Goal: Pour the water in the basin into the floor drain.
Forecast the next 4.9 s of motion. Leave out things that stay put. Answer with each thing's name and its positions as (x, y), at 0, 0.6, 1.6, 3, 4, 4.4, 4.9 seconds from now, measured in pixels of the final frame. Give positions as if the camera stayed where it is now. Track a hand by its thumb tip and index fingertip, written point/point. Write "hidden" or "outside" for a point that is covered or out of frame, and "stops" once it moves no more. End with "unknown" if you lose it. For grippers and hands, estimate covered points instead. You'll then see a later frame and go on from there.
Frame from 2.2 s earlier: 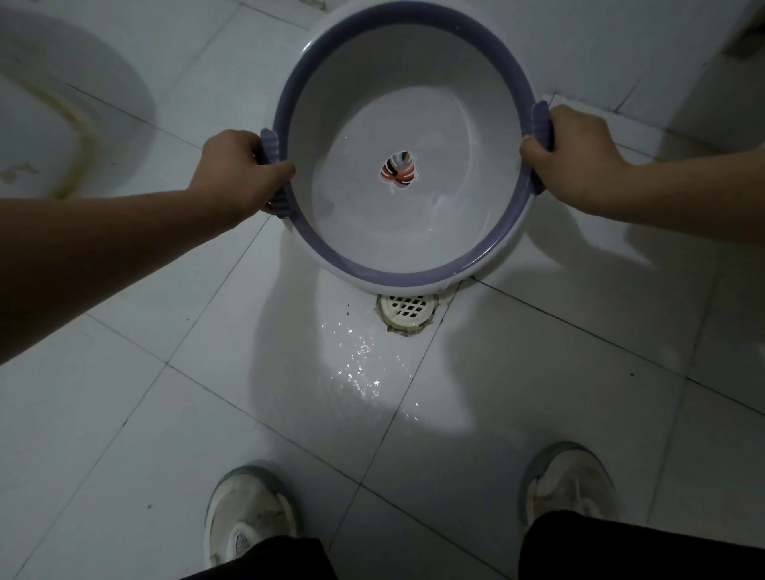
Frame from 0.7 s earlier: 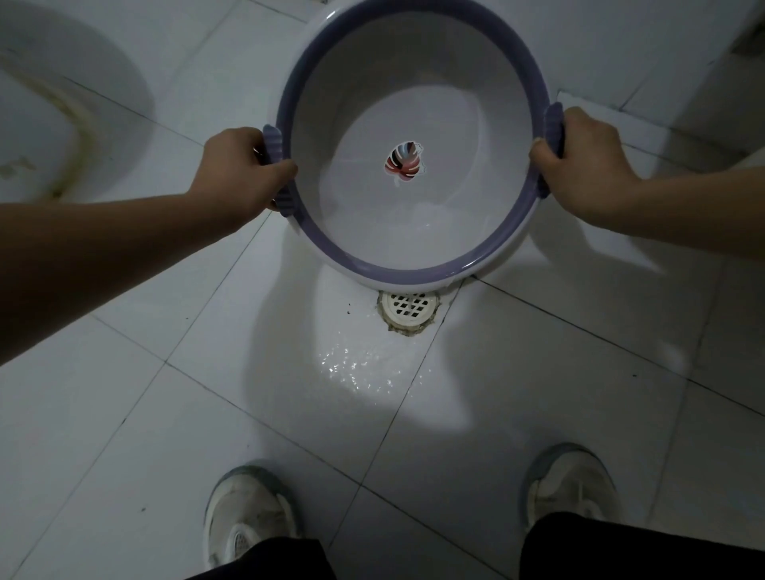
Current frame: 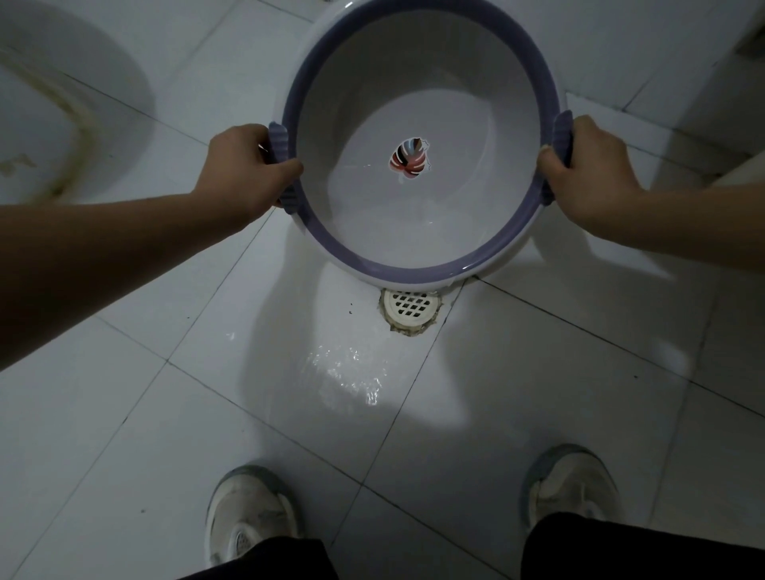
white plastic basin with purple rim: (420, 141) (422, 142) (422, 140) (417, 140) (414, 155) (420, 175) (416, 165)
left hand: (291, 163)/(286, 159) (297, 164)/(289, 159) (297, 169)/(288, 160) (291, 192)/(274, 174) (278, 249)/(262, 210) (287, 272)/(279, 250) (285, 238)/(270, 233)
right hand: (551, 143)/(560, 141) (552, 147)/(562, 145) (551, 159)/(562, 161) (550, 177)/(562, 174) (545, 212)/(569, 199) (554, 238)/(567, 211) (555, 192)/(573, 195)

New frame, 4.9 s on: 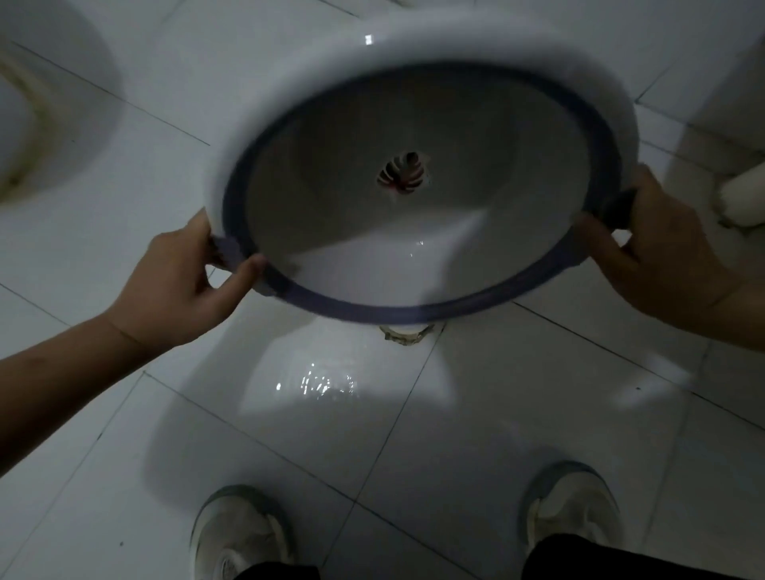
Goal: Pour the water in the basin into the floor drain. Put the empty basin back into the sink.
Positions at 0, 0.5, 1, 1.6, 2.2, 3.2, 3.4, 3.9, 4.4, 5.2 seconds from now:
white plastic basin with purple rim: (418, 170) (420, 242) outside hidden hidden hidden hidden hidden hidden hidden
left hand: (269, 250)/(252, 243) (278, 182)/(273, 224) outside unknown
right hand: (574, 204)/(592, 205) (552, 155)/(545, 193) outside unknown

